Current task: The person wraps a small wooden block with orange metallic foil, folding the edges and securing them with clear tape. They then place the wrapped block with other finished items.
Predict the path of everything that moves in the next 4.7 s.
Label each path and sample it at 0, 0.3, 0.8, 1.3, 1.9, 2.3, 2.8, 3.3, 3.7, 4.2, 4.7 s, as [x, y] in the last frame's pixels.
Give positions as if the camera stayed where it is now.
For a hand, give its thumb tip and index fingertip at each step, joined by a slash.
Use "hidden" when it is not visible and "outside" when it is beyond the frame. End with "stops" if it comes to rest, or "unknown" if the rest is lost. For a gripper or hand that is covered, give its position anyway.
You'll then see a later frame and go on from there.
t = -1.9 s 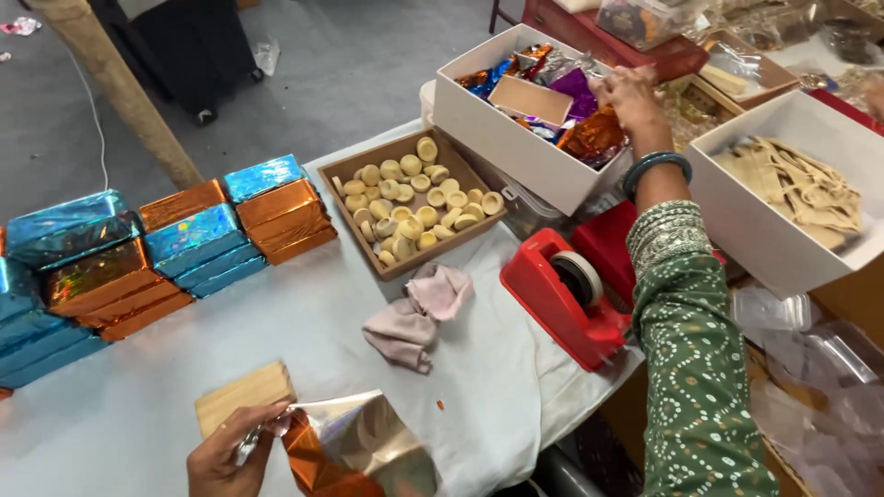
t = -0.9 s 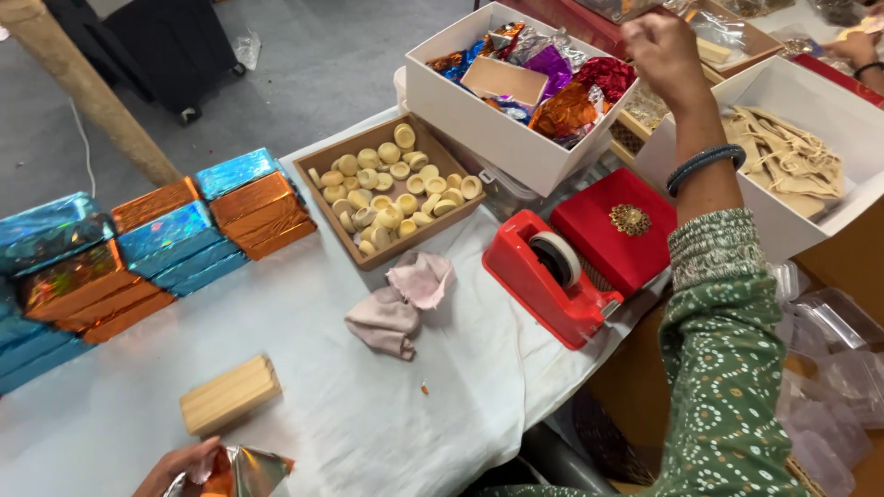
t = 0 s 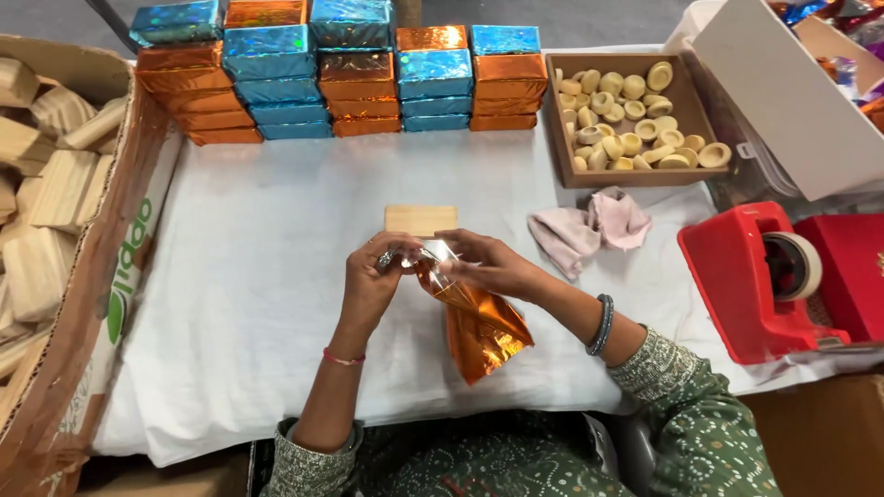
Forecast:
orange metallic foil sheet: [474, 312] [465, 282] [462, 281] [420, 312] [449, 316] [422, 297] [431, 296] [441, 293] [443, 306] [460, 302] [447, 306]
left hand: [409, 253]/[419, 242] [403, 263]/[415, 261] [414, 244]/[416, 236] [395, 234]/[397, 250] [411, 244]/[405, 255] [399, 240]/[397, 246] [371, 230]/[369, 248] [360, 229]/[362, 237] [377, 245]/[367, 237] [485, 348]/[476, 317] [440, 307]/[423, 269]
right hand: [444, 268]/[436, 241] [458, 259]/[448, 255] [472, 241]/[477, 213] [472, 248]/[469, 251] [455, 293]/[446, 254] [472, 276]/[458, 261] [474, 248]/[472, 253] [472, 247]/[471, 252] [469, 249]/[469, 250] [465, 250]/[462, 247] [460, 230]/[465, 210]

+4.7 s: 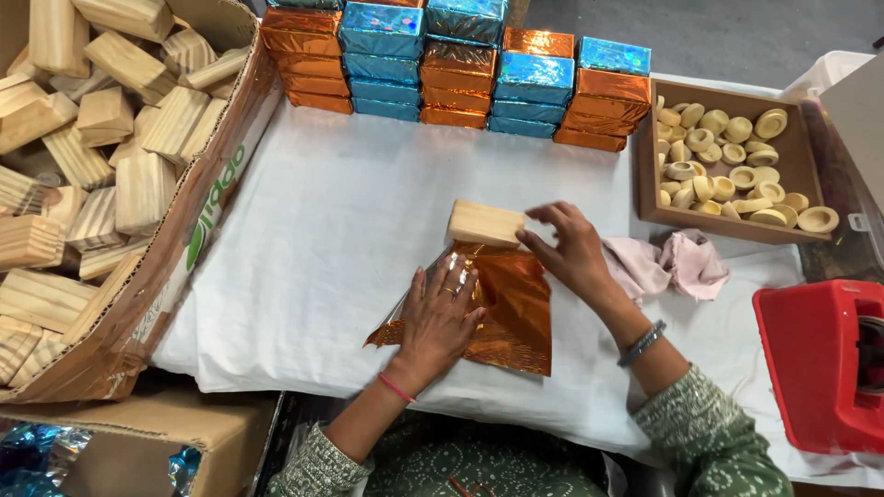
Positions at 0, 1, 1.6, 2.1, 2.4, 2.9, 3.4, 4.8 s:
orange metallic foil sheet: [490, 311] [459, 264] [508, 257] [490, 247] [497, 248] [488, 234] [474, 237] [431, 293]
small wooden block: [486, 224] [602, 204] stops
left hand: [483, 310]/[473, 269] [501, 294]/[497, 242] [473, 253]/[463, 214] [434, 229]/[422, 188] [432, 227]/[419, 195] [428, 229]/[431, 216] [407, 209]/[406, 223] [430, 247]/[426, 229]
right hand: [519, 237]/[526, 218] [467, 289]/[469, 229] [556, 245]/[542, 217] [559, 229]/[564, 190] [559, 230]/[559, 207] [550, 238]/[560, 212] [548, 255]/[540, 258] [454, 281]/[461, 258]

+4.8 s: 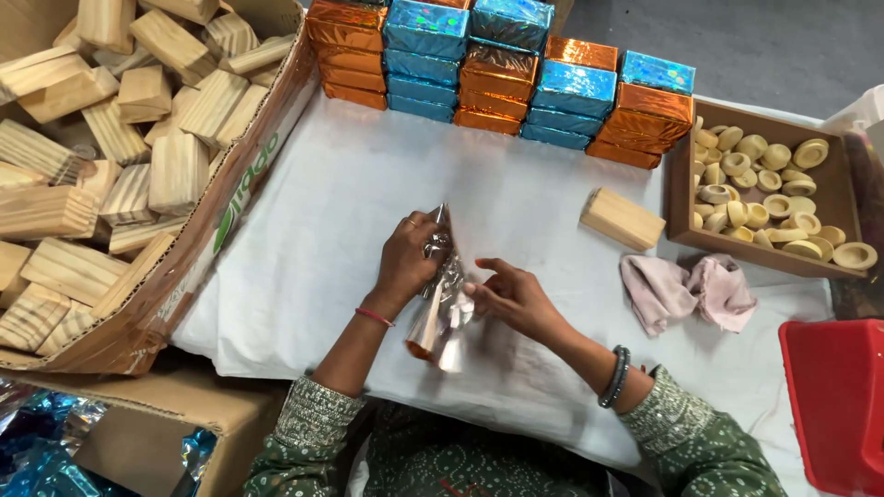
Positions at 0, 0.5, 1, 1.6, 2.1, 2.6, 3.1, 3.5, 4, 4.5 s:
orange metallic foil sheet: [445, 297] [488, 291] [474, 259] [490, 260] [471, 255] [473, 255] [467, 251] [463, 241] [463, 247] [467, 248]
left hand: [447, 250]/[444, 232] [446, 248]/[447, 231] [424, 242]/[426, 221] [506, 267]/[503, 225] [509, 278]/[505, 224] [504, 280]/[504, 223] [505, 278]/[501, 221] [506, 288]/[500, 223] [502, 280]/[502, 224] [509, 273]/[501, 225]
right hand: [470, 287]/[477, 264] [519, 261]/[509, 254] [509, 234]/[509, 211] [525, 222]/[527, 203] [627, 237]/[644, 196] [612, 244]/[626, 194] [536, 269]/[545, 215] [458, 273]/[453, 238] [485, 290]/[488, 252] [522, 266]/[519, 243]

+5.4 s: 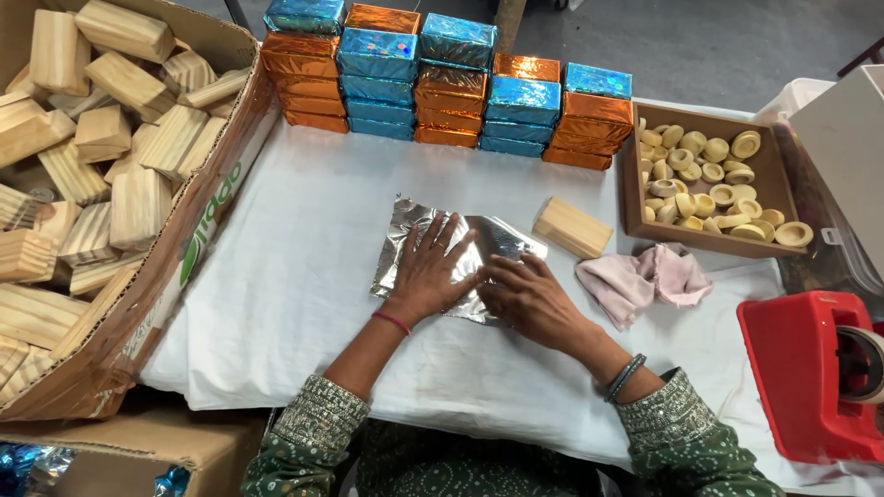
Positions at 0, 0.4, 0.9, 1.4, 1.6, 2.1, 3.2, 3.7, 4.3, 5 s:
small wooden block: [572, 228] [572, 228] [572, 228] [566, 227] [566, 228] [560, 232] [474, 238] [464, 246] [468, 254] [474, 252]
left hand: [481, 279]/[473, 231] [476, 265]/[469, 228] [489, 271]/[481, 235] [504, 287]/[492, 241] [504, 288]/[493, 240] [503, 285]/[493, 238] [455, 263]/[442, 218] [442, 233]/[442, 216] [438, 223]/[447, 215] [467, 271]/[458, 217]
right hand: [497, 309]/[479, 290] [504, 297]/[494, 278] [501, 293]/[497, 264] [555, 242]/[555, 226] [569, 231]/[586, 214] [556, 252]/[578, 225] [476, 249]/[491, 223] [471, 274]/[476, 241] [471, 280]/[482, 230] [480, 277]/[482, 226]

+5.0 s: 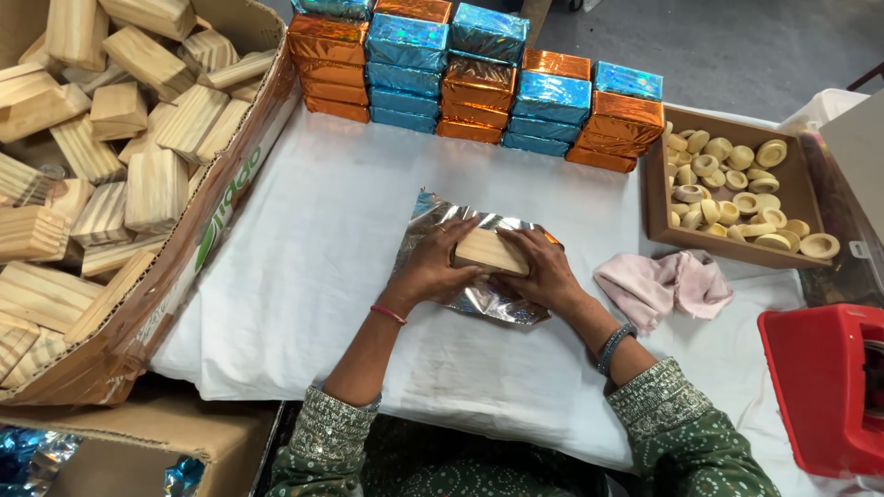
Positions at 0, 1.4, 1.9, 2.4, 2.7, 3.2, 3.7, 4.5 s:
orange metallic foil sheet: [481, 265] [484, 262] [488, 259] [484, 260] [489, 246] [497, 242] [494, 241] [487, 243]
left hand: [484, 272]/[476, 216] [469, 278]/[476, 229] [474, 274]/[476, 222] [490, 287]/[489, 236] [473, 339]/[491, 261] [471, 260]/[469, 254] [468, 249]/[466, 243] [467, 245]/[467, 240]
right hand: [495, 279]/[501, 227] [555, 240]/[561, 223] [556, 242]/[566, 221] [535, 324]/[529, 305] [542, 304]/[540, 296] [554, 281]/[554, 281] [529, 291]/[545, 258] [547, 260]/[551, 268]

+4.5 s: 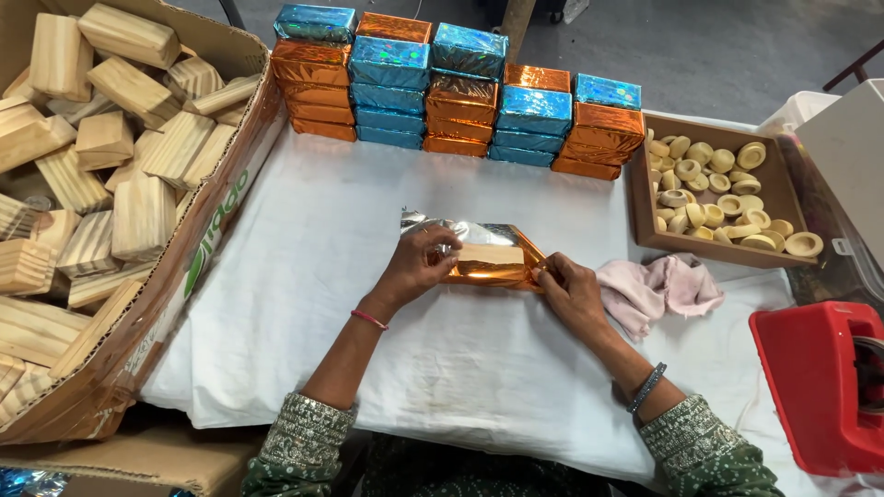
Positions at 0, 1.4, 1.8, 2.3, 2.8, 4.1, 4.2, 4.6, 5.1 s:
left hand: [457, 258]/[456, 253] [458, 255]/[460, 244] [428, 263]/[415, 262] [486, 298]/[488, 271] [481, 296]/[481, 270] [492, 314]/[485, 271] [493, 313]/[486, 271] [490, 309]/[484, 270] [471, 282]/[485, 264]
right hand: [538, 268]/[543, 276] [479, 273]/[491, 239] [476, 265]/[485, 240] [485, 262]/[490, 241] [516, 276]/[524, 245] [491, 233]/[496, 219] [493, 234]/[494, 224] [501, 242]/[487, 230] [506, 275]/[491, 252]

